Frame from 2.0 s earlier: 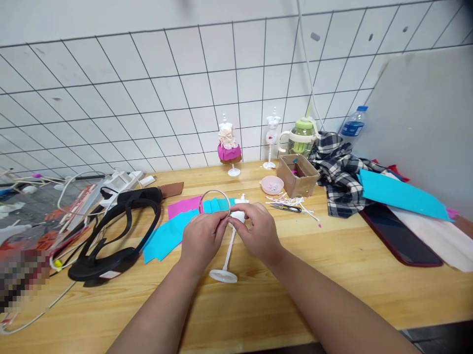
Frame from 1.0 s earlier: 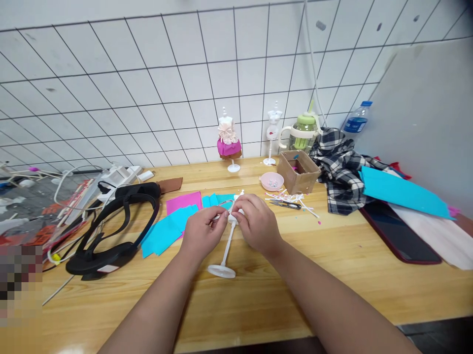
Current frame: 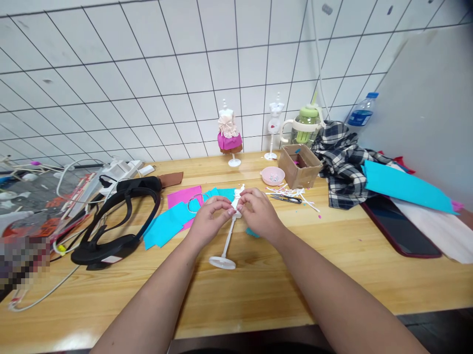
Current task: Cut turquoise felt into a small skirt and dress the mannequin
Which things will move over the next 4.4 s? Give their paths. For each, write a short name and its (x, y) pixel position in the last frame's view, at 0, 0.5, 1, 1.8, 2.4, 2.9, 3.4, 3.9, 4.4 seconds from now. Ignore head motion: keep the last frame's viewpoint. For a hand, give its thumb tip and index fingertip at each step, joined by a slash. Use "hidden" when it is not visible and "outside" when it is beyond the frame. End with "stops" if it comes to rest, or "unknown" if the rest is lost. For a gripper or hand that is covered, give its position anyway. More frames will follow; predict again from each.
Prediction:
right hand: (239, 206)/(237, 209) (243, 197)/(240, 195) (236, 207)/(234, 210) (235, 207)/(232, 207) (234, 209)/(228, 207) (235, 208)/(231, 208) (240, 202)/(238, 203) (279, 186)/(275, 186) (247, 195)/(244, 195)

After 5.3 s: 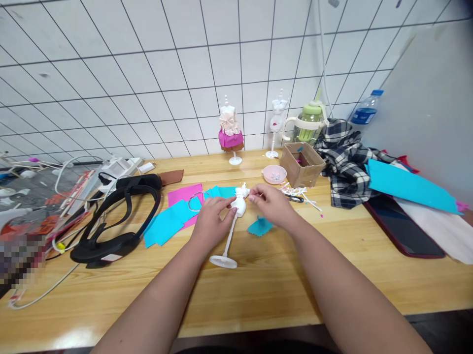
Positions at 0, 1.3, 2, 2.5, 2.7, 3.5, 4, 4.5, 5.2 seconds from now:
small pleated turquoise felt skirt: (260, 226) (243, 215) (237, 214) (235, 215) (234, 213) (224, 215) (230, 217) (224, 210) (224, 211)
left hand: (235, 208)/(238, 200) (239, 209)/(240, 206) (236, 205)/(232, 205) (234, 204)/(230, 201) (231, 203)/(226, 198) (229, 204)/(214, 201) (237, 207)/(222, 202) (230, 202)/(223, 193) (231, 205)/(236, 194)
right hand: (252, 197)/(249, 199) (241, 200)/(251, 176) (238, 202)/(237, 203) (235, 203)/(235, 205) (236, 202)/(233, 205) (242, 198)/(235, 197) (239, 203)/(236, 202) (244, 196)/(237, 189) (235, 206)/(236, 204)

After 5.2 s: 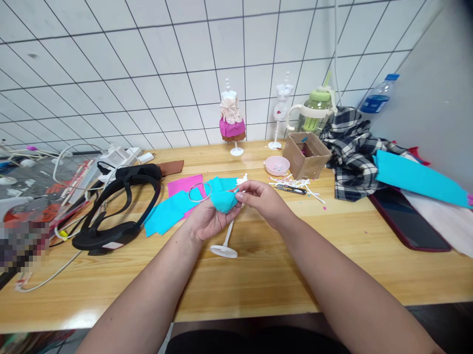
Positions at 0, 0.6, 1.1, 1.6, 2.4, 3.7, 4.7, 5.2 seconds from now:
white miniature mannequin on a stand: (231, 224) (231, 224) (231, 224) (231, 224) hidden (229, 191) (227, 188) (222, 185)
small pleated turquoise felt skirt: (224, 200) (236, 193) (234, 193) (234, 193) (237, 202) (234, 207) (236, 204) (231, 200)
left hand: (231, 196)/(237, 184) (236, 198)/(232, 181) (232, 197)/(229, 176) (246, 207)/(232, 175) unknown
right hand: (235, 196)/(237, 194) (242, 185)/(242, 177) (243, 185)/(241, 179) (243, 187)/(243, 180) (243, 193)/(252, 185) (237, 197)/(249, 186) (240, 188)/(247, 186) (241, 180)/(236, 188)

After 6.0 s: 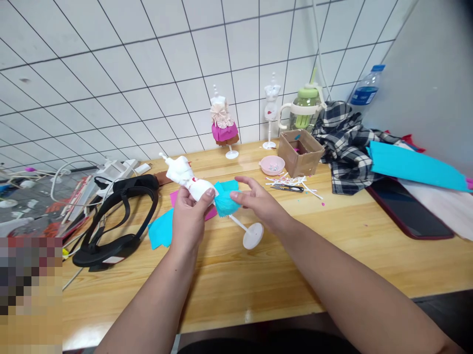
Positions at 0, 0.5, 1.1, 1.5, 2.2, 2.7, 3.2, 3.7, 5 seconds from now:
white miniature mannequin on a stand: (207, 194) (197, 192) (200, 194) (201, 194) (206, 195) (214, 196) (206, 193) (254, 163) (198, 199)
small pleated turquoise felt skirt: (226, 200) (223, 196) (225, 196) (226, 198) (228, 202) (233, 210) (223, 209) (258, 183) (225, 196)
left hand: (213, 189)/(201, 182) (208, 187)/(190, 184) (209, 187)/(191, 187) (212, 188)/(196, 187) (215, 191)/(199, 186) (219, 193)/(207, 183) (200, 188)/(199, 175) (224, 195)/(220, 185) (209, 188)/(200, 186)
right hand: (230, 192)/(233, 180) (220, 212)/(232, 180) (220, 212)/(228, 183) (221, 213)/(229, 180) (234, 193)/(233, 181) (241, 187)/(241, 180) (229, 227)/(224, 232) (258, 191)/(249, 188) (248, 203)/(238, 207)

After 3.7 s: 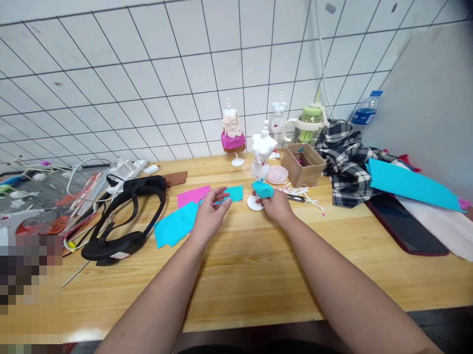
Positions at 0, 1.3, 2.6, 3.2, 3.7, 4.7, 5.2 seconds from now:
white miniature mannequin on a stand: (260, 171) (208, 200) (214, 202) (217, 203) (216, 201) (229, 182) (256, 169)
small pleated turquoise felt skirt: (262, 190) (233, 199) (232, 195) (235, 196) (234, 195) (241, 198) (259, 185)
left hand: (231, 199)/(228, 189) (220, 191)/(210, 189) (220, 193)/(214, 196) (220, 193)/(216, 196) (222, 192)/(216, 194) (228, 197)/(214, 176) (227, 213)/(223, 205)
right hand: (262, 198)/(254, 195) (253, 208)/(243, 212) (228, 211)/(227, 205) (235, 210)/(246, 215) (246, 208)/(241, 210) (242, 211)/(237, 213) (253, 196)/(249, 197)

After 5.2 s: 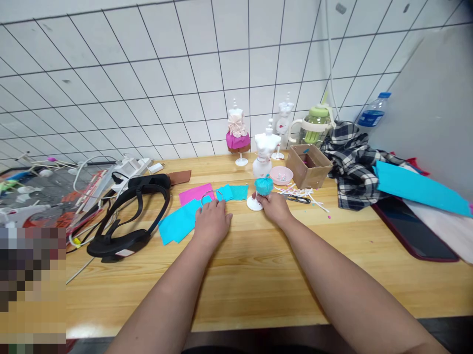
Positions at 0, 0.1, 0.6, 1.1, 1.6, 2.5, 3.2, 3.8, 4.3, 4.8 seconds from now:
thin roll of white double-sided tape: (208, 201) (208, 201) (205, 196) (203, 192) (237, 190) (236, 202) (240, 204) (238, 205) (238, 212) (242, 212)
left hand: (231, 213)/(227, 204) (233, 210)/(229, 199) (218, 205)/(219, 200) (208, 198)/(211, 194) (232, 203)/(232, 197) (238, 221)/(247, 220) (238, 225)/(248, 223) (236, 223)/(246, 222) (235, 225)/(234, 232) (232, 224)/(237, 231)
right hand: (257, 196)/(253, 197) (256, 195)/(253, 196) (277, 196)/(270, 190) (284, 207)/(279, 206) (249, 201)/(248, 186) (250, 213)/(252, 191) (248, 220)/(244, 204) (246, 218)/(244, 213) (253, 215)/(238, 204) (250, 212)/(249, 215)

